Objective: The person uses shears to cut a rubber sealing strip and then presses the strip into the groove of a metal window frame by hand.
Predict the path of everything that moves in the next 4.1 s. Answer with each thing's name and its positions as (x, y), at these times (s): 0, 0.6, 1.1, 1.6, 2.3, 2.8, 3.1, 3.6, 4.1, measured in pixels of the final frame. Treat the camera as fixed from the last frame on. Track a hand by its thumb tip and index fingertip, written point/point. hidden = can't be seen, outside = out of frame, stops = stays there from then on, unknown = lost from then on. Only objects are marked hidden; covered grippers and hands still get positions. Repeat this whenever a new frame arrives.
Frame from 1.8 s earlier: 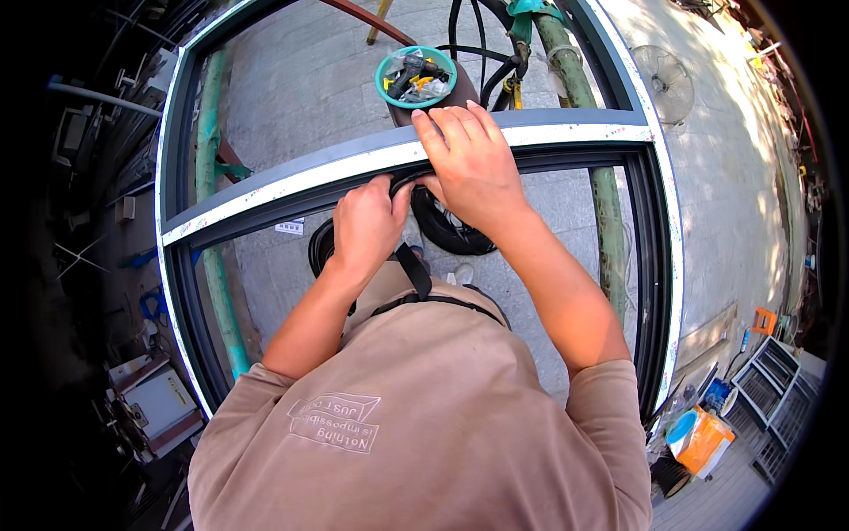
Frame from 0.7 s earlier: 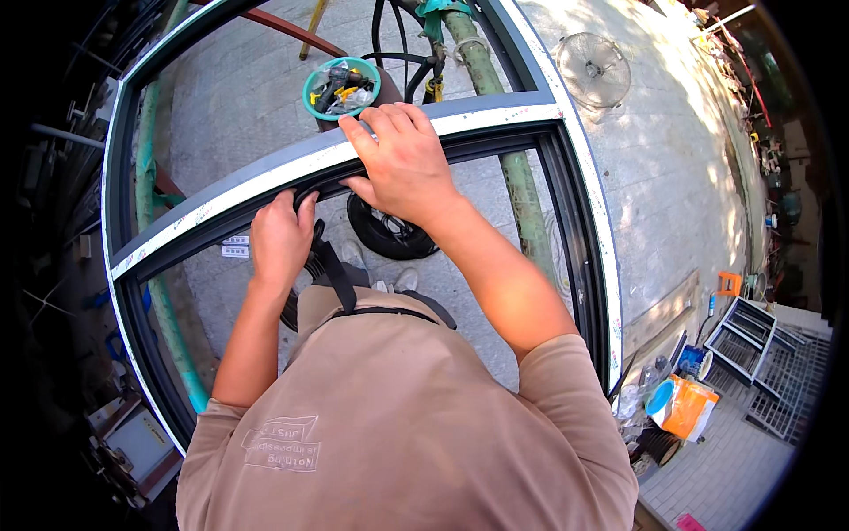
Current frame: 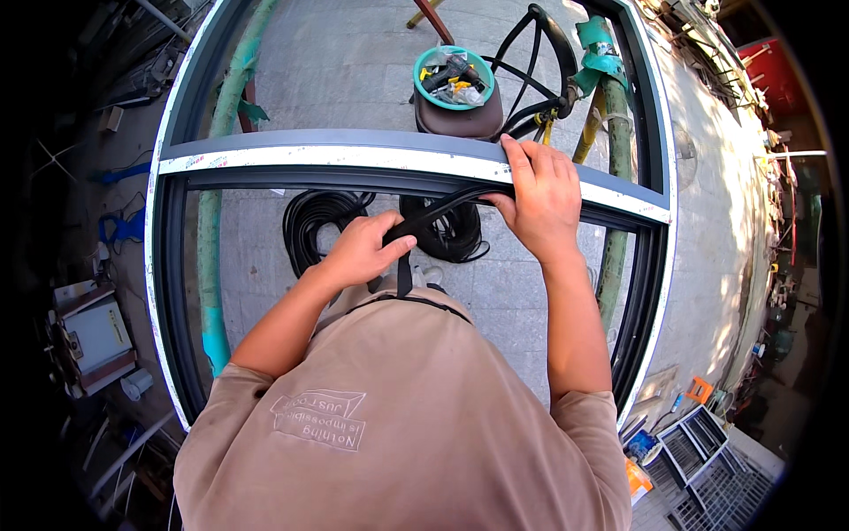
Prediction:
black rubber sealing strip: (427, 214) (385, 187) (391, 179) (387, 179) (386, 181) (387, 182) (386, 181) (373, 177) (365, 173)
left hand: (414, 242)/(399, 237) (340, 213)/(335, 195) (342, 196)/(335, 178) (348, 196)/(342, 179) (353, 198)/(349, 180) (352, 200)/(349, 182) (353, 197)/(348, 179) stops
right hand: (493, 198)/(510, 140) (499, 195)/(516, 139) (493, 197)/(514, 143) (469, 198)/(495, 136) (442, 189)/(461, 129) (441, 187)/(462, 129) (443, 183)/(462, 130) (401, 181)/(420, 123) (382, 181)/(389, 119)

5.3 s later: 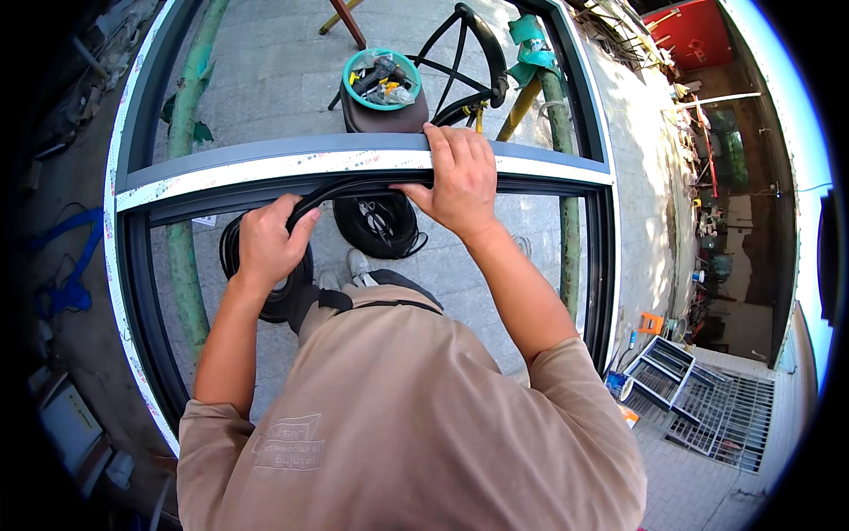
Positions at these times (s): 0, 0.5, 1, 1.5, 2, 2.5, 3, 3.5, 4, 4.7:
black rubber sealing strip: (338, 187) (346, 184) (340, 182) (335, 184) (338, 184) (337, 186) (328, 196) (319, 190) (323, 191) (321, 185)
left hand: (316, 213)/(303, 210) (314, 219)/(301, 207) (309, 218)/(298, 205) (307, 218)/(295, 206) (304, 219)/(293, 207) (314, 220)/(303, 207) (320, 218)/(308, 206) (314, 203)/(304, 193) (323, 210)/(312, 206) (315, 197)/(304, 189)
right hand: (400, 181)/(430, 127) (446, 185)/(469, 131) (444, 182)/(468, 133) (454, 184)/(476, 134) (477, 182)/(502, 138) (467, 191)/(485, 129) (372, 192)/(382, 124) (351, 193)/(357, 123) (353, 192)/(358, 131) (355, 185)/(357, 123)

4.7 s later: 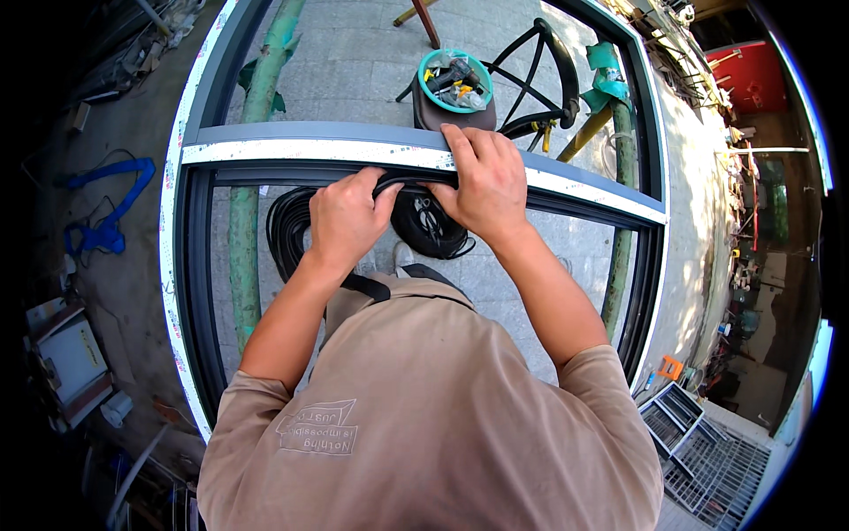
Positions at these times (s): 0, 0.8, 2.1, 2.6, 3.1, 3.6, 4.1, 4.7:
black rubber sealing strip: (402, 177) (363, 224) (338, 177) (341, 178) (334, 172) (324, 169) stops
left hand: (393, 187)/(383, 177) (361, 263)/(347, 262) (321, 193)/(314, 179) (321, 193)/(313, 182) (319, 182)/(310, 173) stops
right hand: (435, 183)/(449, 124) (426, 183)/(411, 121) (396, 182)/(414, 118) (395, 182)/(401, 117) (399, 179)/(403, 117) (357, 175)/(358, 114) (340, 172)/(335, 113) (388, 179)/(398, 115)

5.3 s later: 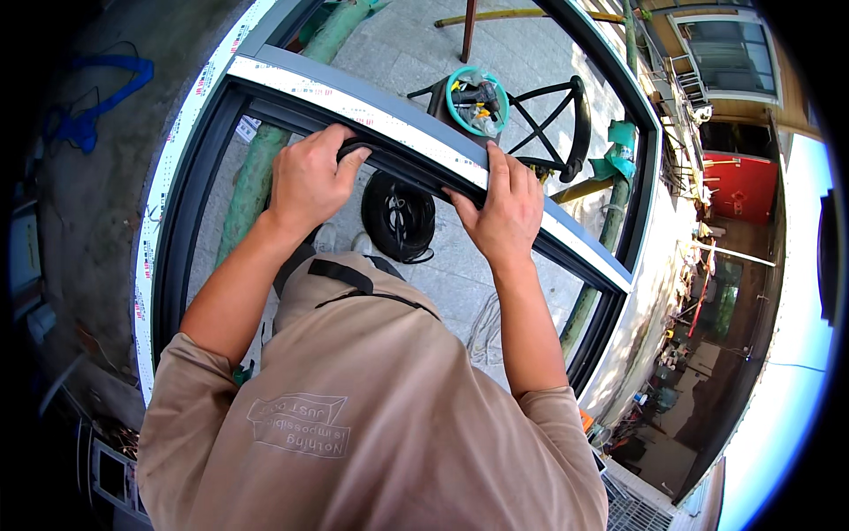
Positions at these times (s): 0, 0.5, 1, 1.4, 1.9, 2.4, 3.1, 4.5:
black rubber sealing strip: (365, 143) (364, 144) (366, 144) (360, 144) (353, 144) (332, 194) (271, 161) (300, 116)
left hand: (362, 151)/(351, 139) (361, 150)/(352, 137) (365, 153)/(355, 142) (362, 153)/(354, 140) (355, 155)/(343, 139) (337, 244)/(339, 245) (250, 227)/(233, 223) (272, 140)/(268, 116)
right hand: (453, 190)/(490, 142) (444, 185)/(486, 142) (387, 170)/(408, 89) (381, 176)/(399, 85) (381, 153)/(384, 80) (377, 146)/(379, 76) (374, 145)/(380, 73) (372, 139)/(400, 82)

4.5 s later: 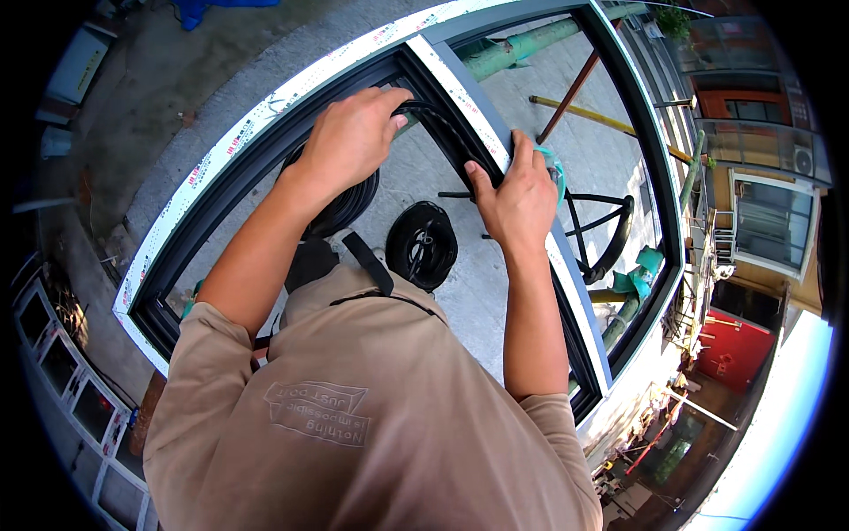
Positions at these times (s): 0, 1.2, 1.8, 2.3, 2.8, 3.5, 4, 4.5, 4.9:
black rubber sealing strip: (431, 114) (433, 105) (427, 95) (429, 94) (427, 93) (433, 104) (436, 115) stops
left hand: (399, 118)/(405, 97) (421, 105)/(414, 97) (429, 97)/(414, 90) (431, 96)/(416, 89) (428, 97)/(415, 88) (421, 97)/(447, 63) (415, 93)/(443, 59) stops
right hand: (474, 166)/(518, 135) (455, 134)/(499, 101) (440, 112)/(480, 72) (440, 109)/(479, 70) (438, 114)/(478, 68) (430, 123)/(479, 77) (468, 177)/(522, 148) (521, 252)/(562, 242) (530, 271)/(571, 259)

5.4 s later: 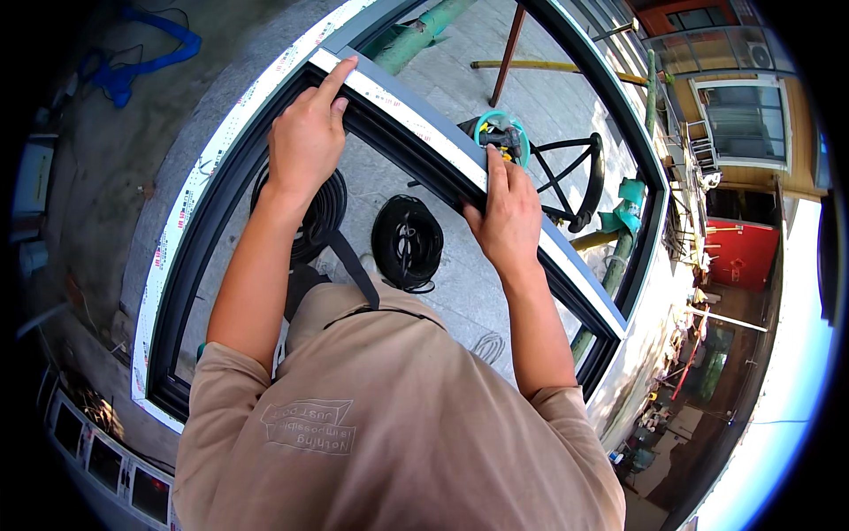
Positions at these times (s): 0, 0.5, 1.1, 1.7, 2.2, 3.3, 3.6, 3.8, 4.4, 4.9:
black rubber sealing strip: (362, 121) (363, 120) (363, 117) (365, 114) (366, 114) (353, 102) (339, 105) (325, 113) (312, 160) (307, 172)
left hand: (340, 104)/(353, 61) (341, 103)/(354, 61) (344, 105)/(356, 62) (342, 103)/(354, 62) (342, 103)/(355, 61) (346, 104)/(356, 62) (334, 123)/(325, 65) (321, 147)/(301, 93) (321, 212)/(297, 172) (313, 236)/(286, 204)
right hand: (472, 206)/(493, 148) (417, 163)/(444, 104) (392, 139)/(407, 75) (410, 154)/(417, 84) (439, 174)/(439, 100) (357, 109)/(373, 50) (354, 109)/(369, 51) (353, 105)/(365, 50) (354, 91)/(358, 45) (348, 95)/(359, 45)

